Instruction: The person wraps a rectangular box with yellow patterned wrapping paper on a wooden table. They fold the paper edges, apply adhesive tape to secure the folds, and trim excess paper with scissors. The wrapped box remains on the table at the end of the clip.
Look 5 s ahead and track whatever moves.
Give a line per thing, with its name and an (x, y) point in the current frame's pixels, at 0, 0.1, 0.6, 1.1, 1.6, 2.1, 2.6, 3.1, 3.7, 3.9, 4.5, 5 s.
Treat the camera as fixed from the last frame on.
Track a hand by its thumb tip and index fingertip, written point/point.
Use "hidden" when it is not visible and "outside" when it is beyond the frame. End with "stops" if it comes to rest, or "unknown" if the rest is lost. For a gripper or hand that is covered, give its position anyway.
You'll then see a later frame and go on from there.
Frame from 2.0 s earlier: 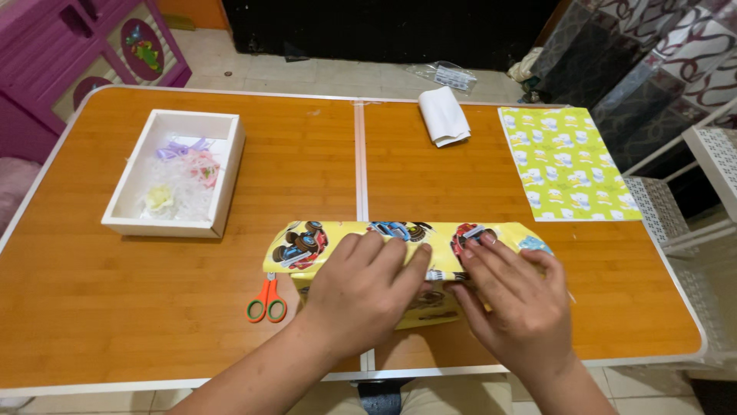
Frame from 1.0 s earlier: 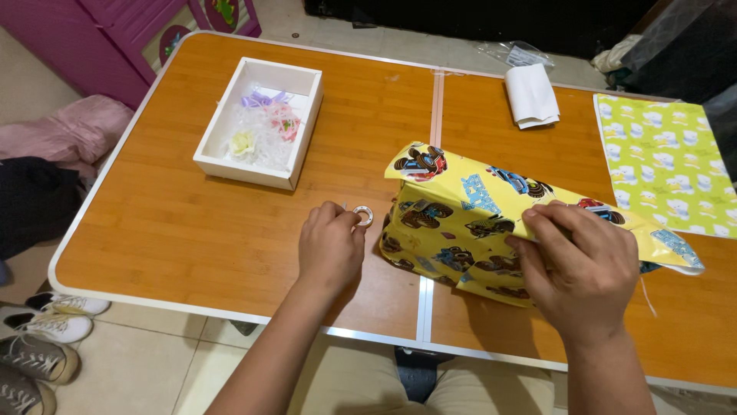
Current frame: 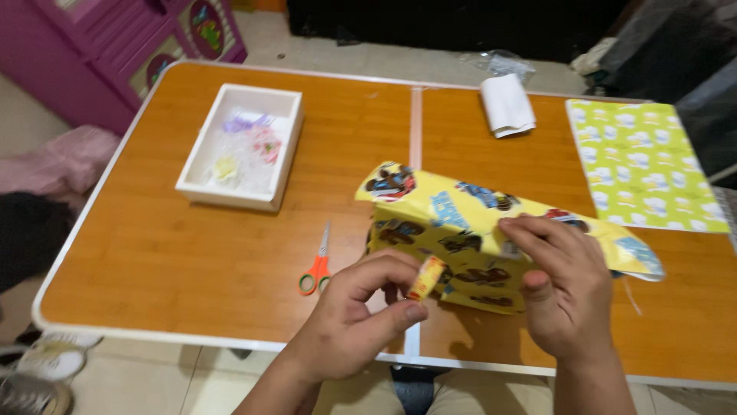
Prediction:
small yellow tape roll: (426, 279) (462, 269) (537, 143) (528, 150) (533, 177) (524, 179) (529, 200) (525, 192) (528, 189) (524, 174) (530, 194) (530, 170)
left hand: (419, 311)/(420, 291) (446, 301)/(452, 280) (533, 166)/(526, 160) (519, 175)/(523, 164) (532, 168)/(527, 185) (529, 187)/(518, 193) (529, 220)/(522, 211) (531, 192)/(524, 204) (523, 213)/(528, 205) (527, 187)/(525, 191) (535, 200)/(526, 199) (527, 177)/(520, 181)
right hand: (524, 274)/(508, 228) (559, 273)/(514, 223) (493, 231)/(498, 232) (545, 178)/(548, 147) (536, 185)/(539, 153) (531, 190)/(521, 176) (528, 197)/(515, 187) (525, 194)/(518, 183) (531, 184)/(518, 192) (532, 182)/(518, 189) (535, 193)/(527, 184) (528, 203)/(552, 156)

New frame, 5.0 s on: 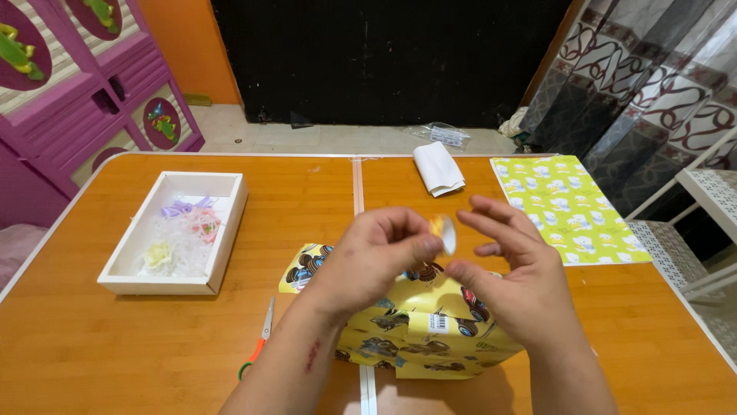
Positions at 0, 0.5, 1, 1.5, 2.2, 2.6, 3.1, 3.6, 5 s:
small yellow tape roll: (442, 235) (443, 246) (452, 251) (452, 251) (455, 265) (449, 269) (445, 273) stops
left hand: (439, 243)/(437, 245) (443, 247)/(439, 266) (441, 253)/(438, 250) (451, 269)/(447, 246) (455, 284)/(440, 265) (454, 287)/(440, 271) (453, 290)/(444, 268) (454, 288)/(438, 267) (456, 286)/(443, 274)
right hand: (450, 267)/(461, 218) (457, 270)/(448, 238) (464, 257)/(458, 225) (467, 248)/(462, 229) (463, 256)/(455, 239) (460, 260)/(454, 243) (460, 264)/(453, 246) stops

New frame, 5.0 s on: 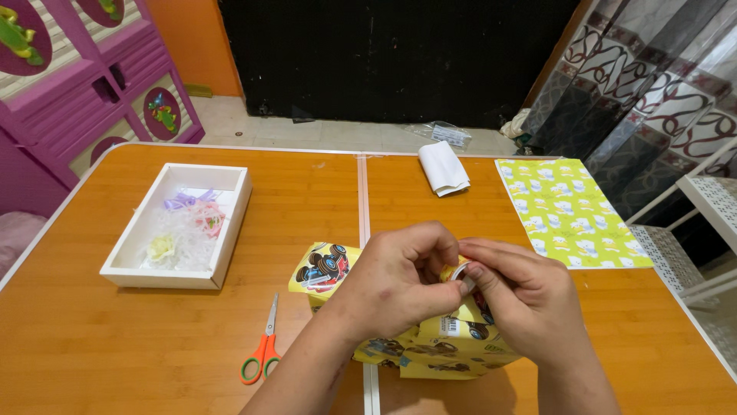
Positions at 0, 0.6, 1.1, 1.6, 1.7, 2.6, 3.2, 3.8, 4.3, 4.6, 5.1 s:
small yellow tape roll: (459, 277) (458, 273) (461, 277) (462, 274) (462, 273) (464, 271) stops
left hand: (466, 288)/(454, 276) (464, 287)/(449, 270) (459, 288)/(447, 281) (462, 284)/(447, 273) (462, 285)/(449, 275) (463, 285)/(446, 282) (463, 284)/(444, 285) (455, 265)/(466, 258) (462, 284)/(454, 272) stops

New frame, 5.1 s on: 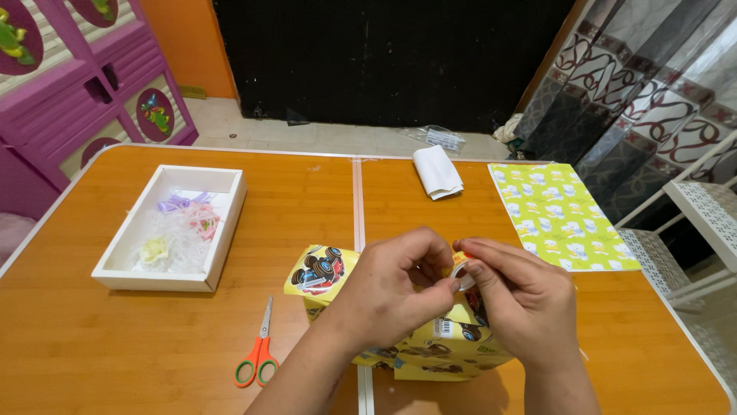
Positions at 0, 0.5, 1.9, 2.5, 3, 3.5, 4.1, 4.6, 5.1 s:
small yellow tape roll: (462, 271) (464, 271) (458, 275) (450, 268) (455, 272) (456, 254) (457, 285) (443, 321) (444, 347)
left hand: (455, 286)/(447, 276) (455, 287)/(454, 266) (442, 268)/(437, 254) (429, 261)/(429, 250) (440, 268)/(451, 259) (439, 238)/(442, 240) (449, 257)/(454, 253) (449, 277)/(453, 276) (446, 303)/(451, 300)
right hand: (472, 265)/(468, 245) (477, 264)/(473, 244) (467, 263)/(463, 249) (463, 262)/(463, 244) (465, 260)/(461, 245) (467, 246)/(459, 241) (398, 355)/(452, 303) (421, 339)/(463, 304) (408, 366)/(471, 342)

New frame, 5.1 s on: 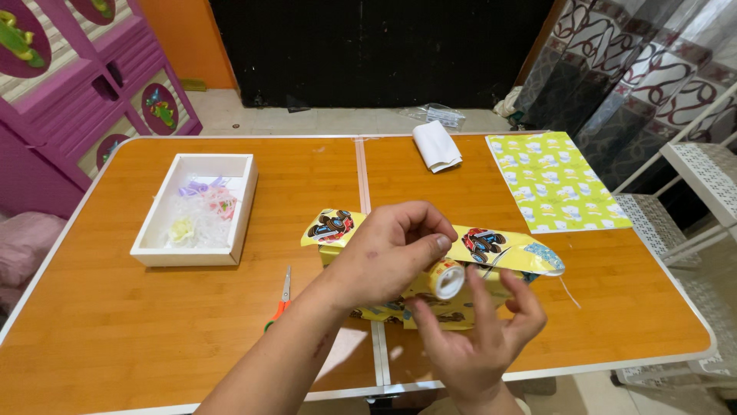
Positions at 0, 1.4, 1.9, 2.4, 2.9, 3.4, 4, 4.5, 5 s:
small yellow tape roll: (446, 279) (425, 306) (418, 309) stops
orange-handled scissors: (283, 304) (283, 304) (283, 304) (283, 304) (283, 304) (283, 304) (282, 328) (307, 371) (378, 377)
left hand: (446, 242)/(451, 240) (430, 235)/(434, 230) (433, 273)/(426, 250) (425, 286)/(429, 246) (421, 286)/(428, 243) (327, 307)/(311, 302) (275, 342)/(261, 341) (295, 392)/(268, 395) (349, 370)/(328, 363)
right hand: (415, 299)/(469, 272) (427, 312)/(418, 325) (425, 302)/(414, 325) (421, 308)/(408, 321) (416, 323)/(403, 324) (423, 307)/(414, 326) stops

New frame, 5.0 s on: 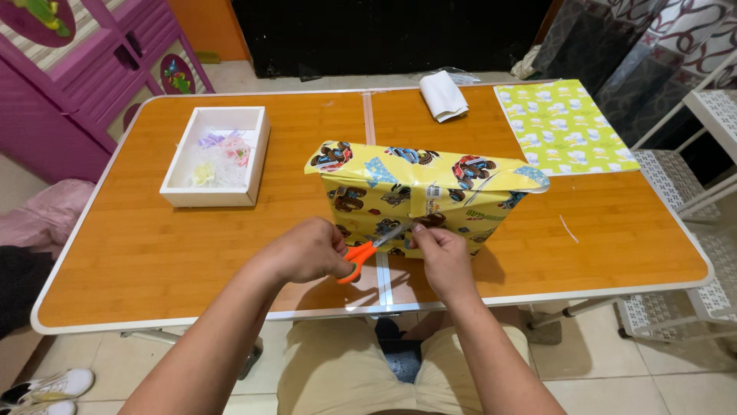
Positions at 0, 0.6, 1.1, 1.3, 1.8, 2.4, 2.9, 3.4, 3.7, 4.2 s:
small yellow tape roll: (415, 234) (426, 236) (425, 242) (425, 243) (441, 233) (433, 220) stops
orange-handled scissors: (367, 250) (364, 251) (308, 264) (320, 253) (320, 253) hidden hidden hidden hidden (303, 268)
left hand: (350, 274)/(333, 269) (332, 274)/(322, 270) (295, 292)/(293, 285) (334, 265)/(323, 270) (435, 228)/(436, 223) (434, 153)/(429, 156) (442, 171)/(433, 158) (435, 200)/(433, 166) (430, 202)/(423, 169) (304, 279)/(282, 281)
right hand: (418, 228)/(412, 248) (427, 233)/(420, 252) (425, 247)/(418, 261) (425, 249)/(417, 260) (435, 241)/(428, 246) (435, 224)/(420, 235) (432, 222)/(419, 232) stops

